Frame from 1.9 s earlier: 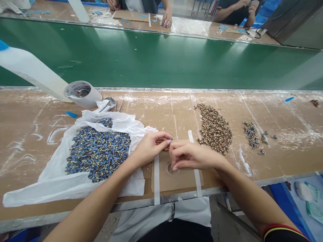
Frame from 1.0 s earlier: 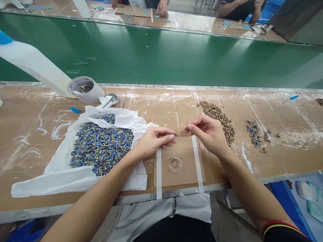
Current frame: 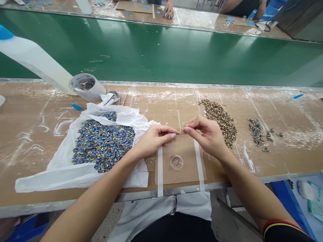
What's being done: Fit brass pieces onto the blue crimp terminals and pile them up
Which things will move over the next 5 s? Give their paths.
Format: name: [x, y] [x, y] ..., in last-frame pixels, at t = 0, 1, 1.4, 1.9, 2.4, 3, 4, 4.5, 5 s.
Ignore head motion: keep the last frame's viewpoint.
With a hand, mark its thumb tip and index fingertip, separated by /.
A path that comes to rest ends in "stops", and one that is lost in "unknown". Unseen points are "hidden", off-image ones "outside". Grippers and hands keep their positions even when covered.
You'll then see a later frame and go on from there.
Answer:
thin wooden toothpick: [182, 130] [189, 133] [186, 143] [175, 162] [183, 150] [182, 133] [181, 135] [189, 133] [178, 159]
right hand: [185, 131]/[188, 132] [195, 129]/[199, 131] [190, 142]/[191, 142] [178, 161]/[179, 163] [187, 144]/[187, 144] [186, 131]/[187, 133] [184, 134]/[185, 135] [195, 130]/[197, 132] [186, 156]/[180, 153]

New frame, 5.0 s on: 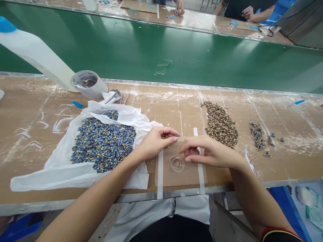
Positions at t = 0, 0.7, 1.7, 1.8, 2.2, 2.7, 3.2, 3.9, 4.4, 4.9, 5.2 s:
small brass piece: hidden hidden [189, 132] [188, 131] [185, 133] [182, 131] [180, 133] [179, 136] [179, 141] [179, 141] [180, 135]
left hand: [179, 139]/[181, 137] [178, 139]/[180, 138] [176, 139]/[180, 137] [176, 138]/[180, 136] [174, 137]/[180, 135] [175, 137]/[176, 140] [176, 138]/[176, 141] [176, 141]/[174, 145] [176, 144]/[171, 150] [177, 144]/[173, 150] [177, 140]/[177, 142]
right hand: [188, 158]/[183, 155] [207, 129]/[205, 129] [191, 132]/[189, 132] [190, 132]/[187, 131] [187, 135]/[183, 131] [184, 133]/[181, 131] [181, 136]/[181, 135] [180, 140]/[182, 141] [179, 143]/[184, 145] [180, 143]/[184, 144] [181, 137]/[184, 139]

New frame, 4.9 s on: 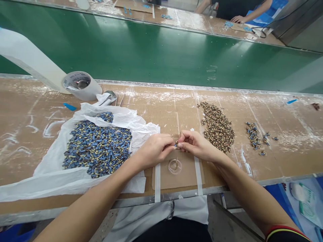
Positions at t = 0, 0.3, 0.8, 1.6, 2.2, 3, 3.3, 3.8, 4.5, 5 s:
blue crimp terminal: [176, 145] [175, 139] [175, 138] [176, 139] [175, 143] [175, 139] [174, 139] [176, 139] [175, 140] [176, 142]
small brass piece: [177, 143] [177, 137] [177, 135] [177, 137] stops
left hand: [175, 146]/[170, 152] [175, 142]/[175, 144] [174, 139]/[171, 147] [176, 143]/[168, 151] [174, 145]/[167, 154] [174, 140]/[167, 149] [174, 141]/[166, 150] [174, 141]/[171, 148] [175, 142]/[168, 149] [172, 143]/[169, 150]
right hand: [178, 145]/[182, 146] [178, 139]/[181, 140] [179, 137]/[179, 141] [177, 137]/[184, 146] [177, 142]/[182, 150] [178, 139]/[182, 147] [176, 141]/[179, 148] [178, 139]/[181, 148] [177, 139]/[181, 147] [176, 142]/[181, 150]

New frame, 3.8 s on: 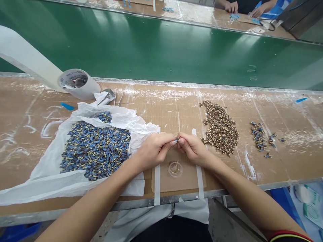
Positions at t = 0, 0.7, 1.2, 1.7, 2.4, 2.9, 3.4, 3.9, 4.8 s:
left hand: [174, 143]/[171, 151] [175, 144]/[169, 151] [172, 145]/[169, 152] [175, 142]/[172, 149] [174, 142]/[171, 151] [167, 145]/[171, 149] [168, 147]/[172, 149] [168, 148]/[170, 150] [170, 150]/[172, 149]

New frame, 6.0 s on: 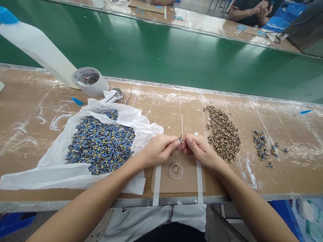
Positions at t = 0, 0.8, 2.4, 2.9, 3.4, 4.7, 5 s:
blue crimp terminal: [181, 141] [177, 138] [184, 136] [250, 131] hidden hidden hidden
small brass piece: [183, 139] [180, 137] [187, 133] [254, 130] hidden hidden hidden
blue crimp terminal: hidden hidden hidden hidden [160, 123] [176, 141] [176, 141]
left hand: [180, 143]/[176, 154] [178, 138]/[171, 151] [122, 130]/[121, 127] unknown
right hand: [187, 138]/[184, 151] [185, 140]/[182, 138] [188, 134]/[188, 135] [256, 130]/[251, 134] [233, 106]/[227, 111] [180, 169]/[179, 166] [178, 167]/[180, 168]

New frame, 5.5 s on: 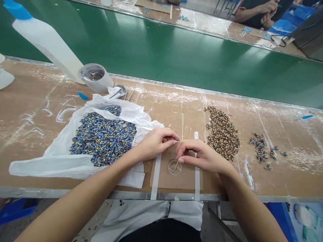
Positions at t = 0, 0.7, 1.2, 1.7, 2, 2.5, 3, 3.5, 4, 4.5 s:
thin wooden toothpick: [176, 166] [184, 139] [182, 140] [181, 140] [182, 140] [177, 165] stops
small brass piece: hidden hidden hidden hidden hidden hidden hidden [202, 128] [200, 130] [187, 135]
right hand: [179, 161]/[180, 163] [190, 137]/[190, 138] [188, 139]/[188, 139] [187, 139]/[187, 140] [187, 140]/[186, 141] [184, 164]/[183, 167] [214, 125]/[212, 126] [205, 127]/[204, 130] [204, 132]/[199, 133] [189, 136]/[185, 135]

